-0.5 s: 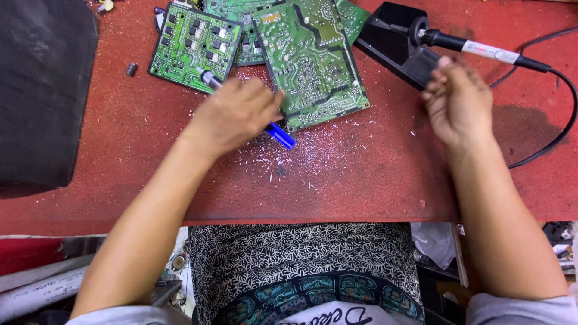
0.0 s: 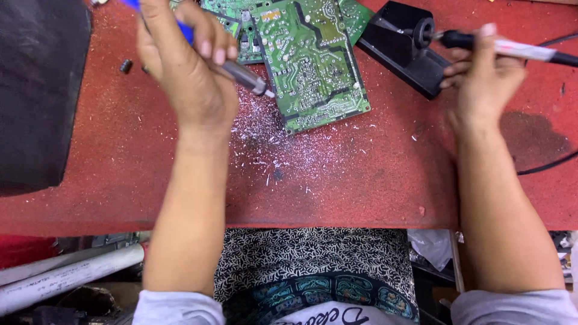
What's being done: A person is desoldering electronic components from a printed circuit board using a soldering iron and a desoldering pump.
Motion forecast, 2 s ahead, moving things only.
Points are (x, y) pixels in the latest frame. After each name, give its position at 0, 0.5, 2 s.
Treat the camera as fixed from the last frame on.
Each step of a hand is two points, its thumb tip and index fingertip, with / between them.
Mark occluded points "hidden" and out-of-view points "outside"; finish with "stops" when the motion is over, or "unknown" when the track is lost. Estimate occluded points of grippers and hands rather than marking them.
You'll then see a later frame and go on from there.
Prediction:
blue and silver desoldering pump: (197, 42) (236, 47) (266, 56)
black and white soldering iron: (486, 44) (470, 102) (406, 151)
left hand: outside/(192, 36) (207, 26)/(226, 11) (260, 40)/(266, 26)
right hand: (490, 27)/(467, 43) (471, 82)/(450, 89) (376, 139)/(381, 126)

